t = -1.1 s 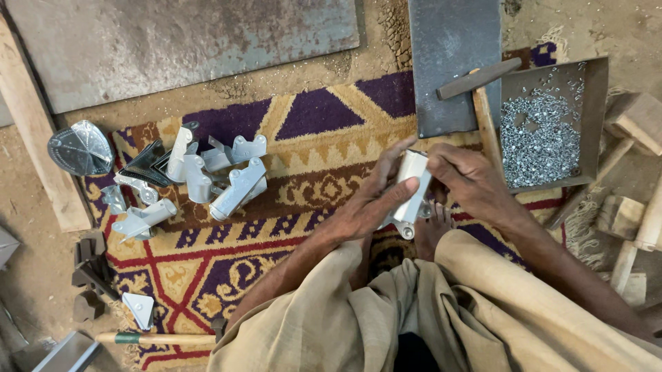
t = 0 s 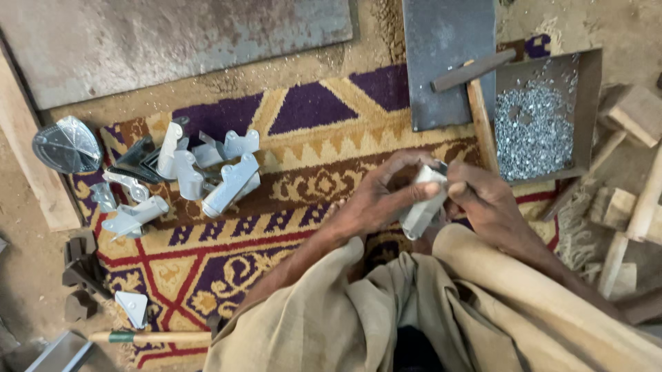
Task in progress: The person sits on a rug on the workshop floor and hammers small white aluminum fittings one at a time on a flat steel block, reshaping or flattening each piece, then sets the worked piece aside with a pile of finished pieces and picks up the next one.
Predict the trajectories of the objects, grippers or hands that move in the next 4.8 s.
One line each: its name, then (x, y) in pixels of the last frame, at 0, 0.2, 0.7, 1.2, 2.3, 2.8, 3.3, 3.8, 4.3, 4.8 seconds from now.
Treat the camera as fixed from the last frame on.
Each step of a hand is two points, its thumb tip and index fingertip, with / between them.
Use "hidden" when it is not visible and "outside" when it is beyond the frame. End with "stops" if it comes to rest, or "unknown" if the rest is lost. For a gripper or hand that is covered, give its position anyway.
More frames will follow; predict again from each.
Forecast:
white aluminum fitting: (424, 202) (424, 185) (446, 204) (443, 196) (397, 146) (401, 142) (403, 135) stops
long-headed steel hammer with wooden handle: (477, 100) (477, 100) (477, 100) (477, 100) (477, 100) (476, 106) (457, 156) (479, 180) (463, 149) (455, 164)
left hand: (432, 189)/(435, 161) (421, 182)/(422, 166) (439, 200)/(434, 184) (453, 222)/(439, 192) (404, 159)/(393, 139) (409, 154)/(400, 137) (409, 150)/(401, 132) (408, 148)/(401, 130) (408, 149)/(403, 123) (409, 151)/(401, 120)
right hand: (451, 190)/(441, 191) (449, 174)/(442, 172) (497, 129)/(471, 143) (467, 129)/(471, 142) (468, 155)/(505, 135) (469, 158)/(491, 146) (477, 193)/(471, 201) (480, 196)/(483, 184) (485, 185)/(482, 182) (496, 189)/(500, 186)

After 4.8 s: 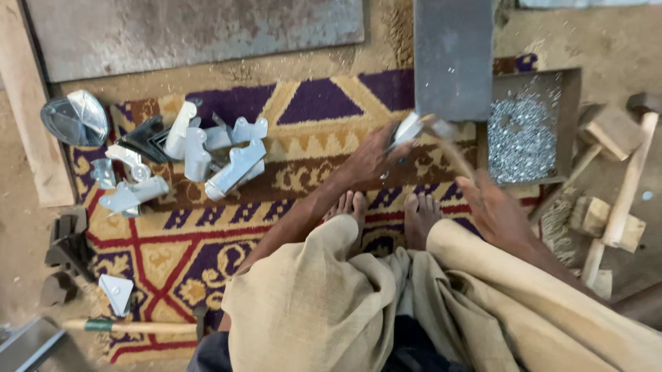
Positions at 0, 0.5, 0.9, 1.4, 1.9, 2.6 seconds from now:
long-headed steel hammer with wooden handle: (453, 153) (479, 132) (597, 206) (497, 154) (457, 146) (471, 138)
right hand: (486, 187)/(490, 186) (472, 178)/(484, 179) (576, 187)/(534, 183) (497, 185)/(484, 189) (478, 168)/(477, 185) (477, 182)/(471, 207)

